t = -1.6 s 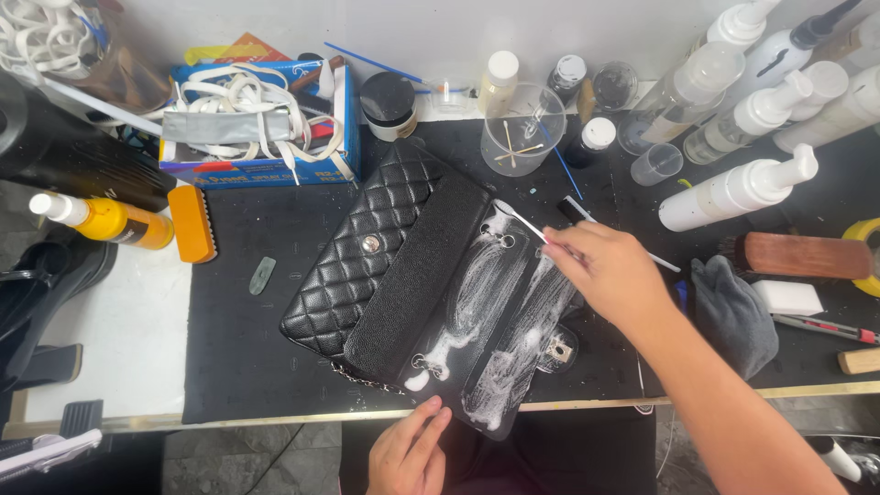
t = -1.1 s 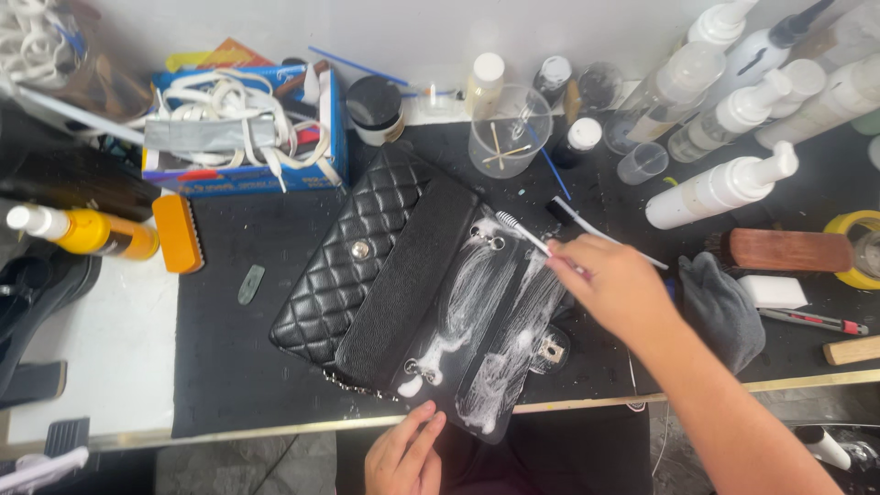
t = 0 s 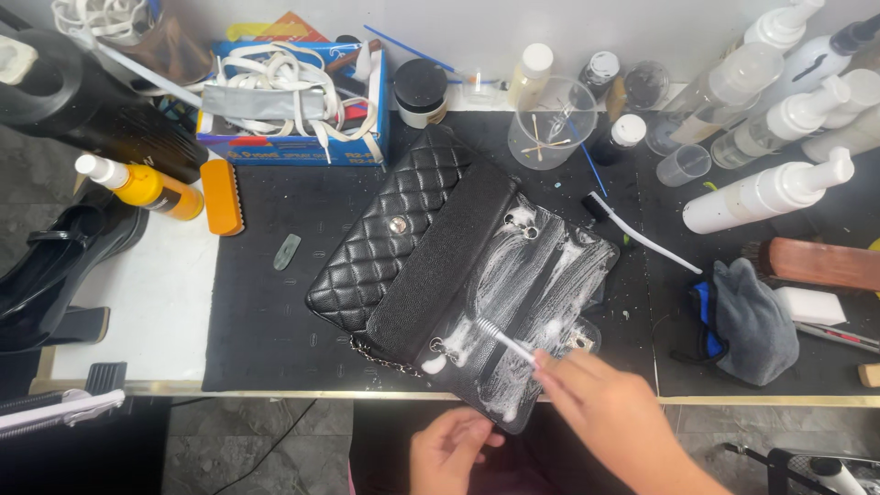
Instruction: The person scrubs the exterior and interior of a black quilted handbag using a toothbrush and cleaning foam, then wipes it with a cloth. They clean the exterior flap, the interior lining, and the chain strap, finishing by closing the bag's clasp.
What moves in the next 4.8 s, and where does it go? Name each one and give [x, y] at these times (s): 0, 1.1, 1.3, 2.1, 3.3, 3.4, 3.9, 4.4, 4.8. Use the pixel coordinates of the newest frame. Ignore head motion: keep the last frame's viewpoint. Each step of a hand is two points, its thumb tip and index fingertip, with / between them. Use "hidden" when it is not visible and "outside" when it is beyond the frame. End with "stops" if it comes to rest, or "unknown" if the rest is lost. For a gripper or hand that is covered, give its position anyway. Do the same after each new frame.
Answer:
pink and white toothbrush: [536, 360] [521, 379] [534, 312] [485, 342] [585, 226] [585, 222] [554, 278] [498, 356] [503, 373]
left hand: [483, 426]/[486, 418] [489, 420]/[490, 426] [494, 423]/[494, 428] [497, 424]/[497, 427] [503, 426]/[499, 431] stops
right hand: [540, 389]/[537, 366] [527, 390]/[513, 371] [539, 331]/[535, 308] [497, 353]/[483, 335] [595, 233]/[589, 221] [593, 231]/[588, 221] [550, 295]/[557, 266] [500, 399]/[507, 347] [507, 396]/[505, 353]

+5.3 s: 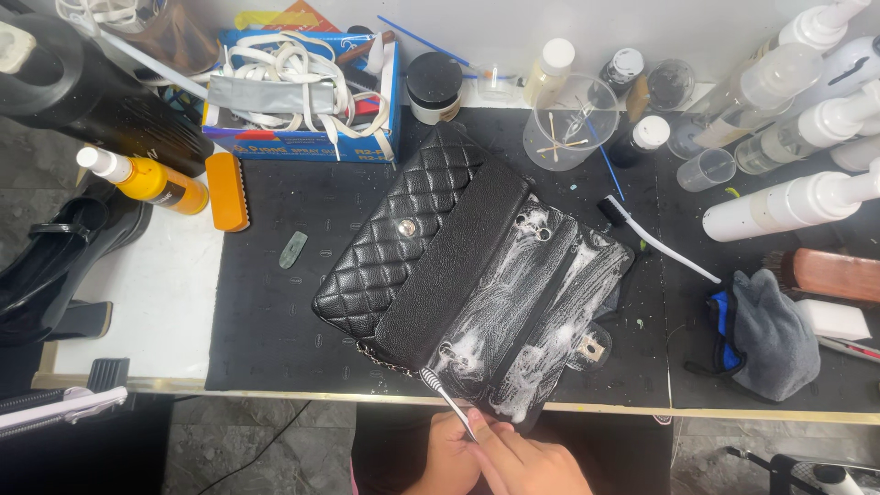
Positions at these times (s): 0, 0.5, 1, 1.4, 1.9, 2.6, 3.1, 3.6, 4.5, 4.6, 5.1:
pink and white toothbrush: [469, 429] [542, 392] [599, 317] [610, 273] [687, 248] [663, 239] stops
gray and blue cloth: [767, 334] [767, 334] [767, 334] [767, 334] [767, 334] [815, 363] [540, 233] [528, 236] [490, 284] [481, 293] [444, 335]
left hand: [504, 432]/[502, 427] [507, 427]/[505, 430] [504, 424]/[504, 430] [505, 424]/[507, 434] [501, 422]/[501, 432] [505, 426]/[503, 433] [508, 427]/[504, 435] [438, 348]/[410, 302] [414, 330]/[403, 260] [410, 324]/[399, 259] [407, 325]/[400, 255]
right hand: [479, 449]/[482, 406] [557, 413]/[545, 376] [603, 339]/[601, 318] [611, 289]/[615, 263] [696, 267]/[713, 240] [795, 382]/[821, 347] [523, 271]/[550, 203] [525, 267]/[531, 217] [510, 324]/[482, 288] [499, 333]/[472, 299] [433, 395]/[410, 356]

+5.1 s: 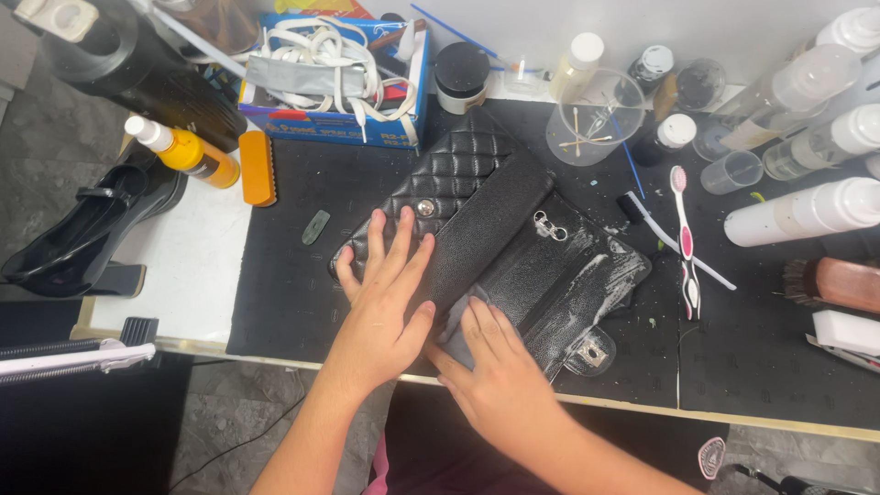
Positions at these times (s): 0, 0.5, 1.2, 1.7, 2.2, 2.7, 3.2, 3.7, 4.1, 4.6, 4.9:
black quilted handbag: [478, 267] [479, 268] [492, 262] [496, 262] [484, 258] stops
gray and blue cloth: [465, 323] [497, 370] [531, 369] [651, 235] [593, 208] [546, 240] [463, 334] [480, 346] [485, 343] [550, 252] [558, 241]
left hand: [429, 310]/[427, 241] [426, 313]/[430, 242] [453, 320]/[441, 240] [469, 307]/[444, 235] [495, 256]/[467, 181] [486, 258]/[461, 189] [459, 252]/[467, 200] [458, 248]/[467, 204] [457, 245]/[466, 202] [463, 232]/[474, 201] [461, 234]/[473, 206]
right hand: [449, 381]/[430, 341] [528, 410]/[513, 393] [534, 414]/[522, 392] [600, 277]/[610, 243] [556, 264]/[553, 227] [526, 304]/[521, 284] [467, 386]/[460, 375] [475, 411]/[471, 386] [467, 412]/[458, 377] [542, 318]/[539, 280] [525, 300]/[540, 258]

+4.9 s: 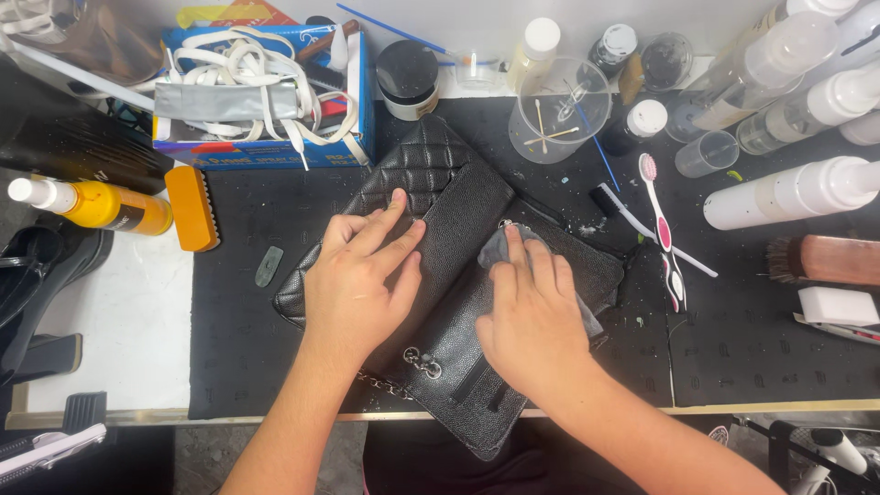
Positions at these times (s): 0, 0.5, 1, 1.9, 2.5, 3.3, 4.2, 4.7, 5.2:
black quilted handbag: [443, 279] [442, 279] [444, 279] [445, 278] [450, 281] [463, 280] [440, 280] [422, 262] [433, 253]
gray and blue cloth: [516, 261] [521, 264] [519, 228] [484, 345] [543, 244] [615, 341] [577, 308] [643, 343] [632, 337]
left hand: [414, 259]/[423, 227] [416, 257]/[425, 227] [415, 258]/[426, 226] [414, 257]/[427, 227] [419, 258]/[430, 228] [443, 351]/[450, 323] [474, 424]/[512, 384] [411, 365]/[402, 338] [367, 305]/[373, 231]
right hand: [493, 318]/[504, 272] [511, 309]/[513, 276] [521, 260]/[528, 242] [480, 400]/[466, 357] [540, 265]/[545, 231] [634, 347]/[617, 345] [576, 311]/[596, 256] [649, 348]/[656, 320] [636, 342]/[638, 311]

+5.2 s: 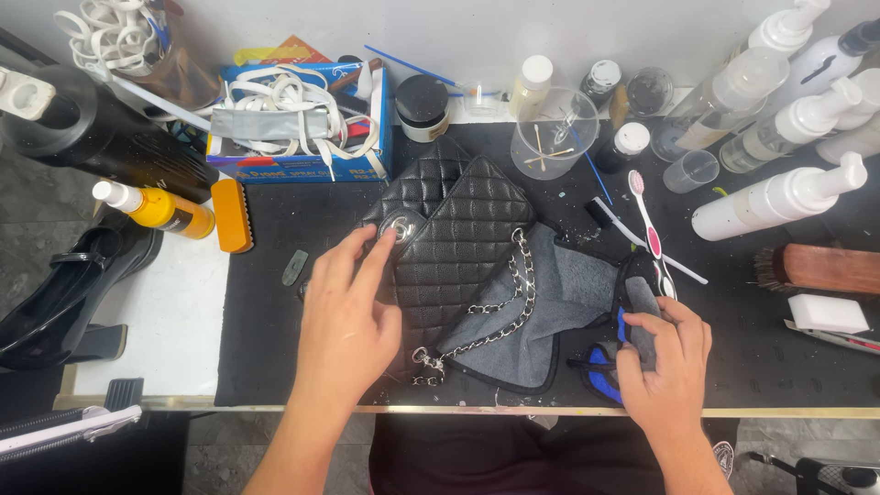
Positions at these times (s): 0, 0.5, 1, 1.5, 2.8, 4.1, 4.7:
black quilted handbag: [437, 256] [430, 256] [442, 274] [440, 270] [446, 280] [443, 277] [448, 272]
gray and blue cloth: [626, 341] [626, 339] [634, 319] [666, 339] stops
left hand: [378, 301]/[385, 233] [397, 244]/[375, 223] [474, 356]/[471, 317] [455, 300]/[415, 242] [447, 319]/[435, 262] [486, 353]/[430, 260] [491, 359]/[437, 257]
right hand: [631, 347]/[631, 317] [631, 346]/[631, 318] [611, 352]/[618, 334] [538, 350]/[565, 301] [513, 363]/[503, 309] [501, 370]/[494, 309] [742, 228]/[851, 201]

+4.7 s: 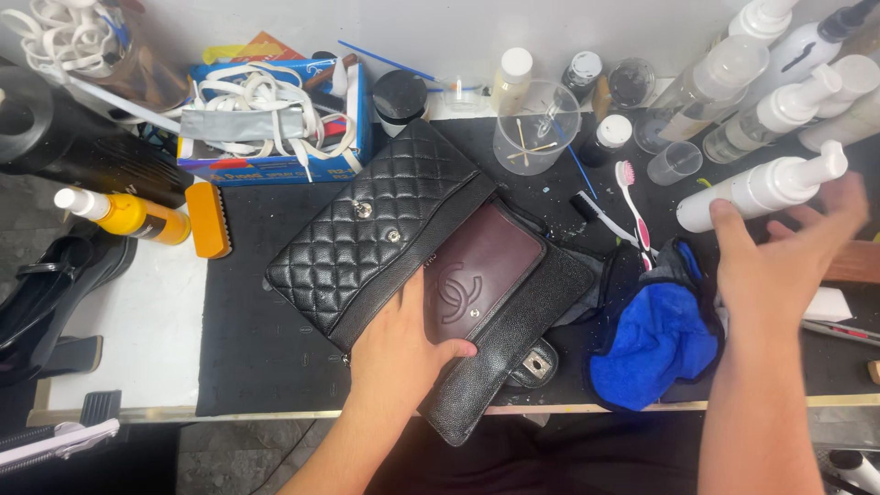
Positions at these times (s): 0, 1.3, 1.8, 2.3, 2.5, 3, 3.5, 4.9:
pink and white toothbrush: [643, 231] [643, 231] [643, 231] [643, 231] [643, 231] [630, 244] [531, 273] [528, 259]
white foam pump bottle: [755, 191] [451, 318] [485, 325] [741, 184] [734, 183] stops
left hand: [476, 357]/[417, 254] [461, 374]/[398, 256] [439, 391]/[401, 257] [461, 381]/[411, 261] [455, 380]/[410, 258] [466, 362]/[410, 263] stops
right hand: [722, 216]/[829, 186] [449, 347]/[421, 282] [480, 359]/[459, 274] [710, 188]/[827, 151] [696, 219]/[821, 196] [629, 264]/[638, 244] [540, 292]/[523, 259] [531, 268]/[520, 251]

